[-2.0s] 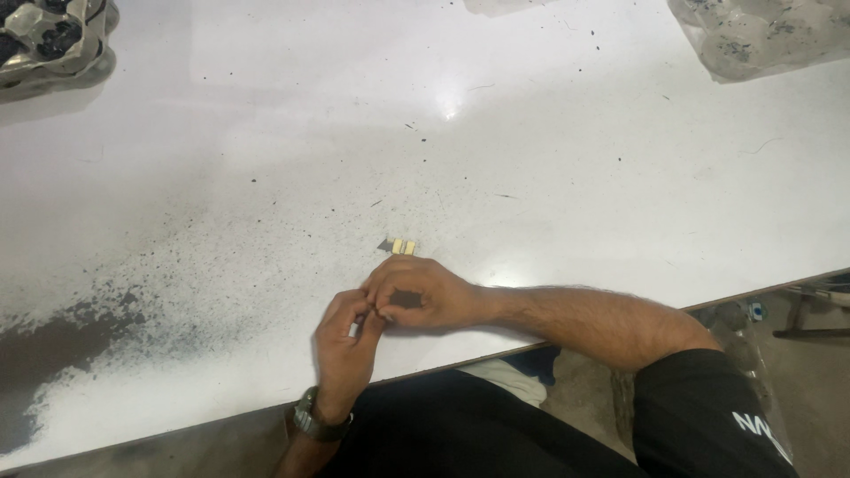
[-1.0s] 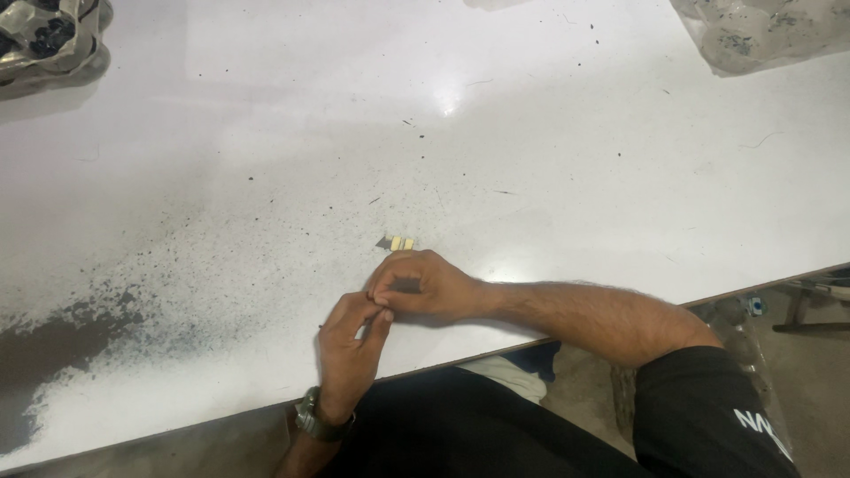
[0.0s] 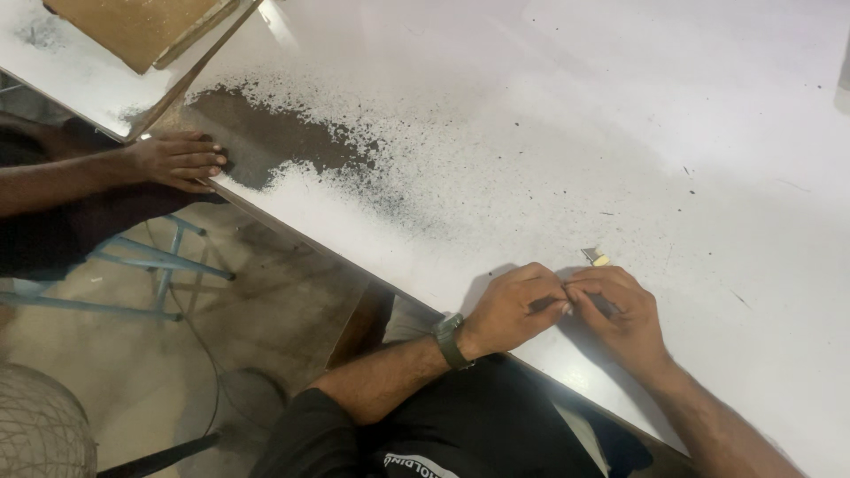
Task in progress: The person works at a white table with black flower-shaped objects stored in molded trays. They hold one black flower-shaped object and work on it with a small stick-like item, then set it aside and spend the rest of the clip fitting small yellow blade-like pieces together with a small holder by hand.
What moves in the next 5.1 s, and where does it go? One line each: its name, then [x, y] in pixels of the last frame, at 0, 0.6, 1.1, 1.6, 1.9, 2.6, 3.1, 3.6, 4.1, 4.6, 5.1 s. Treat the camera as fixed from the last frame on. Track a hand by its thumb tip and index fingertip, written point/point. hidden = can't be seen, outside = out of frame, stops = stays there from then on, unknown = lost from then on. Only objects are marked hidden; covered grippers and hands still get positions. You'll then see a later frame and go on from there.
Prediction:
left hand: [564, 308]/[566, 299] [559, 301]/[558, 297] [559, 300]/[557, 297] [554, 294]/[553, 284] [569, 316]/[568, 312] [557, 296]/[553, 292] [561, 299]/[556, 295] [552, 291]/[550, 283] [554, 294]/[551, 290] [563, 315]/[564, 304] [554, 294]/[549, 291]
right hand: [573, 299]/[569, 290] [568, 307]/[570, 294] [568, 307]/[570, 294] [575, 311]/[572, 297] [581, 295]/[580, 285] [564, 307]/[566, 287] [574, 290]/[577, 283] [568, 304]/[562, 298] [566, 298]/[565, 290] [575, 295]/[575, 283] [563, 317]/[560, 309]

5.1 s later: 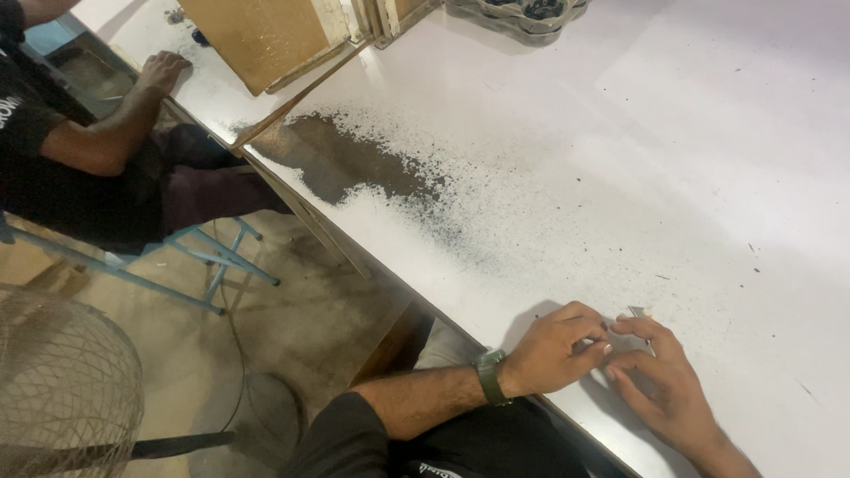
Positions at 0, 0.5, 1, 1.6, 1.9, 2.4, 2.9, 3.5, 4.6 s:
left hand: [605, 351]/[600, 348] [613, 371]/[617, 366] [607, 359]/[605, 359] [605, 357]/[603, 357] [609, 353]/[606, 350] [614, 360]/[619, 351] [611, 352]/[610, 342] [614, 352]/[612, 346] [618, 360]/[616, 351]
right hand: [612, 377]/[609, 368] [624, 361]/[625, 354] [616, 369]/[607, 369] [631, 361]/[625, 369] [606, 372]/[610, 356] [613, 366]/[605, 360] [604, 374]/[615, 352] [615, 372]/[619, 360] [623, 357]/[624, 343]

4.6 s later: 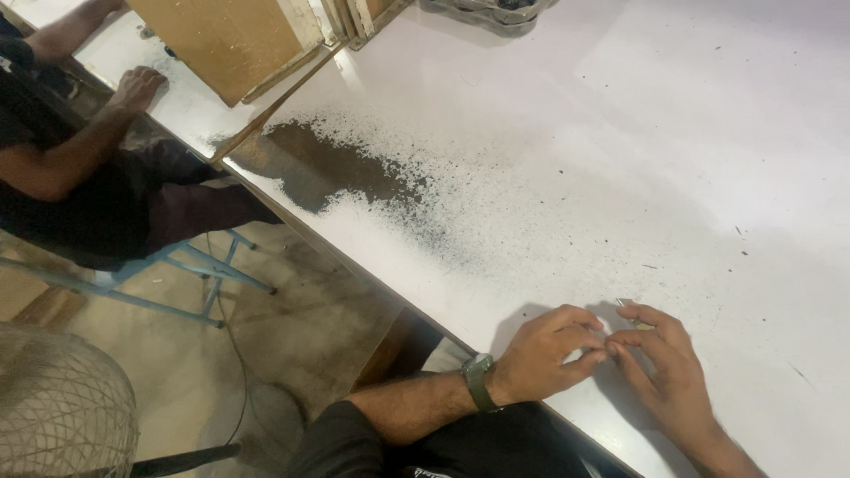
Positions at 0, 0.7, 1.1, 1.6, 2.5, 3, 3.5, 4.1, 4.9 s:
left hand: [605, 358]/[603, 349] [595, 347]/[594, 338] [607, 372]/[608, 361] [608, 382]/[603, 378] [598, 356]/[596, 354] [598, 357]/[595, 353] [603, 360]/[598, 358] [607, 392]/[605, 385] [598, 368]/[598, 366]
right hand: [611, 354]/[611, 339] [602, 362]/[603, 352] [620, 352]/[620, 342] [616, 353]/[616, 347] [608, 363]/[605, 339] [618, 366]/[614, 328] [613, 362]/[617, 357] [611, 368]/[619, 362] [612, 382]/[617, 391]

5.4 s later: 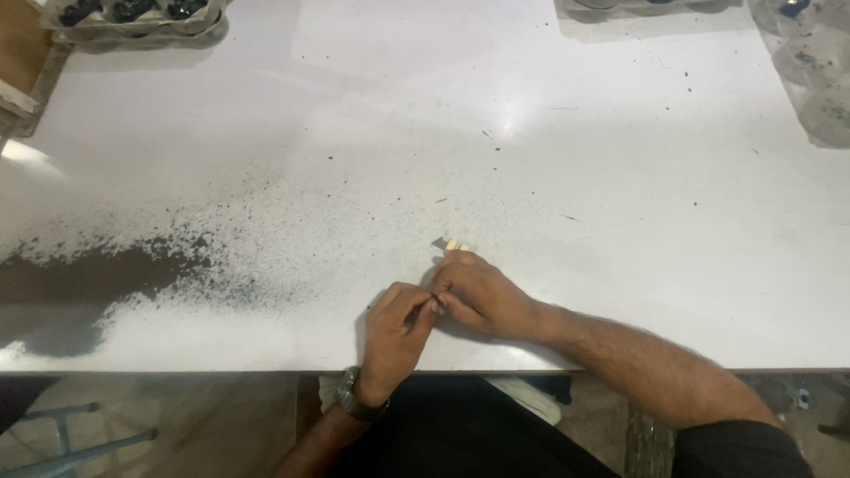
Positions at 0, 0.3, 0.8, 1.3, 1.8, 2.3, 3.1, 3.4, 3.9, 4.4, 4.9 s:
left hand: [436, 303]/[437, 300] [434, 299]/[433, 295] [429, 296]/[427, 295] [426, 295]/[427, 295] [429, 297]/[429, 295] [428, 295]/[426, 295] [419, 291]/[423, 292] [419, 290]/[423, 292] [430, 298]/[431, 296] [424, 295]/[428, 294] [420, 294]/[425, 294]
right hand: [438, 301]/[443, 298] [436, 300]/[435, 295] [437, 299]/[423, 284] [440, 300]/[420, 277] [444, 288]/[439, 280] [452, 299]/[444, 302] [448, 316]/[437, 307] [447, 306]/[435, 297] [442, 298]/[430, 289] [444, 309]/[433, 310] [442, 301]/[432, 299]

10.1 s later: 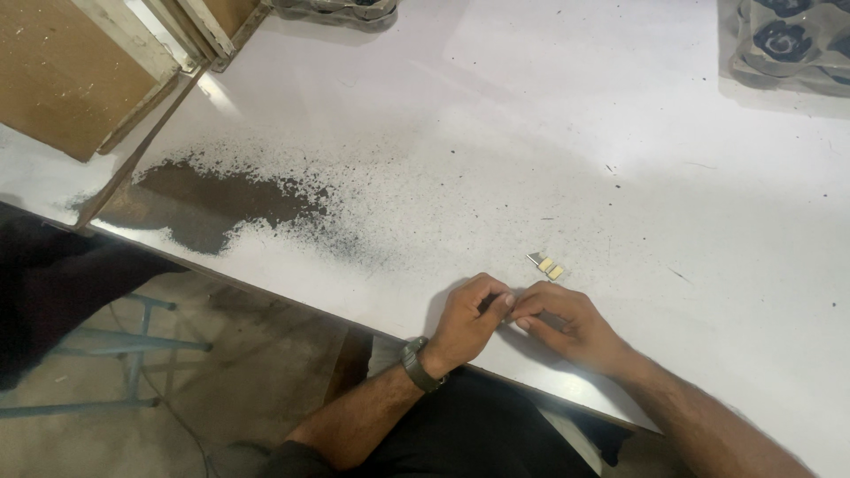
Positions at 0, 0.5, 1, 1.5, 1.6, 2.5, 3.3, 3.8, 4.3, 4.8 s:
right hand: [523, 324]/[513, 320] [525, 313]/[516, 296] [526, 320]/[519, 317] [518, 327]/[514, 320] [517, 326]/[513, 319] [516, 315]/[517, 310] [520, 308]/[515, 312] [521, 310]/[514, 297] [518, 325]/[505, 289] [520, 322]/[515, 321]

